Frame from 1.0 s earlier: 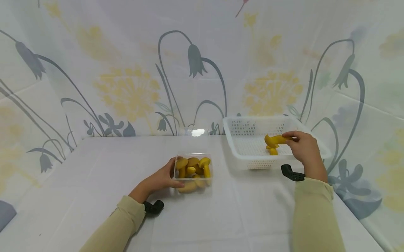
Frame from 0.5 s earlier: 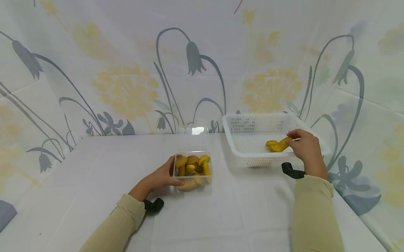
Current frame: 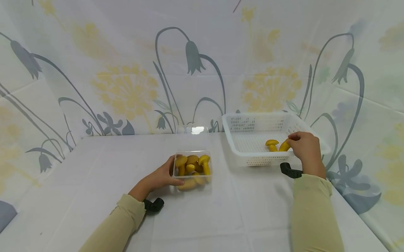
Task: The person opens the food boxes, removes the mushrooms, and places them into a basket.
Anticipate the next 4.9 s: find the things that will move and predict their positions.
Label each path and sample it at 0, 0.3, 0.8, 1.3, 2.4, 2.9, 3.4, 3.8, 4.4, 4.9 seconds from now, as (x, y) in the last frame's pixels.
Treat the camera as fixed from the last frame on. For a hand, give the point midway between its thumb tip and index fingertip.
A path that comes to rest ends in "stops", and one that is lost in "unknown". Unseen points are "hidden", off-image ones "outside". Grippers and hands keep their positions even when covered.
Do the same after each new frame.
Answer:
right hand: (289, 138) (288, 140) (291, 138) (287, 137) (252, 135) (239, 139) (229, 145) (221, 149) (213, 155) (207, 158)

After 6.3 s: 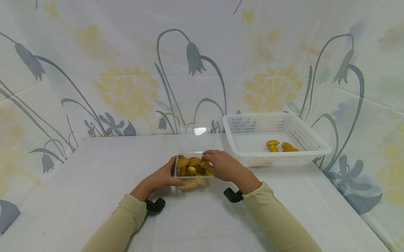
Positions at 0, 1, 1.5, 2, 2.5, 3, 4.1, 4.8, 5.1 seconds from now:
long-stemmed yellow mushroom: (206, 167) (206, 168) (208, 166) (212, 164) (223, 152) (237, 143) (254, 138) (254, 144) (254, 145)
right hand: (205, 164) (205, 166) (206, 162) (213, 159) (226, 145) (242, 136) (260, 131) (258, 137) (257, 139)

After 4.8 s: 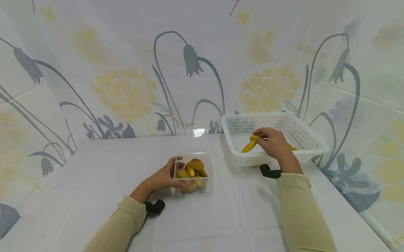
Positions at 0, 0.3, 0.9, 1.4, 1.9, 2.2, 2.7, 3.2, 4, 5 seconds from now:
right hand: (256, 137) (255, 138) (252, 142) (250, 142) (241, 142) (234, 144) (225, 147) (216, 150) (206, 158) (198, 168)

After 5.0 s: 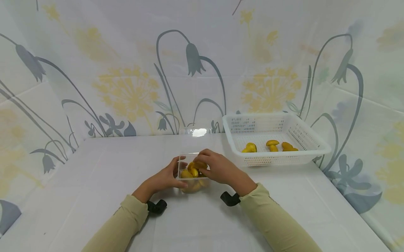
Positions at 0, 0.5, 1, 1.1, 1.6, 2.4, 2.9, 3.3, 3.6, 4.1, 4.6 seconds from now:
brownish-yellow mushroom: (201, 165) (201, 166) (203, 167) (203, 167) (205, 164) (210, 157) (218, 150) (224, 145) (230, 141) (239, 138) (245, 137)
right hand: (199, 167) (199, 166) (200, 169) (200, 168) (201, 165) (208, 152) (217, 143) (225, 137) (232, 133) (242, 129) (249, 127)

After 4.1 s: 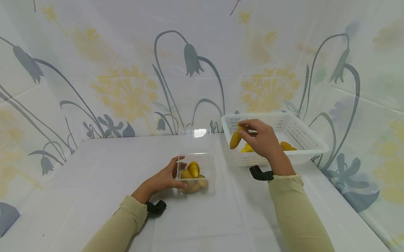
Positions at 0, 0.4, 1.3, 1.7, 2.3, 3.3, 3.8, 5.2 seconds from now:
brownish-yellow mushroom: (237, 138) (243, 137) (249, 143) (250, 150) stops
right hand: (240, 129) (248, 127) (252, 132) (252, 136) (248, 137) (231, 143) (223, 148) (203, 161)

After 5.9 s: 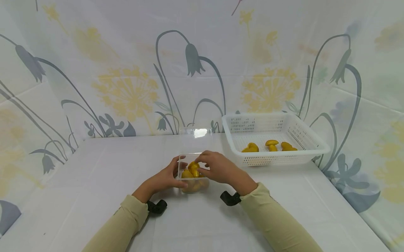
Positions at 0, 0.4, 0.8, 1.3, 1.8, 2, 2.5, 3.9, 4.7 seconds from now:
stout yellow mushroom: (194, 169) (194, 169) (194, 169) (196, 169) (198, 170) (198, 170) (199, 167) (215, 148) (236, 133)
right hand: (198, 167) (195, 172) (196, 175) (199, 173) (201, 171) (202, 169) (204, 164) (223, 144) (246, 131)

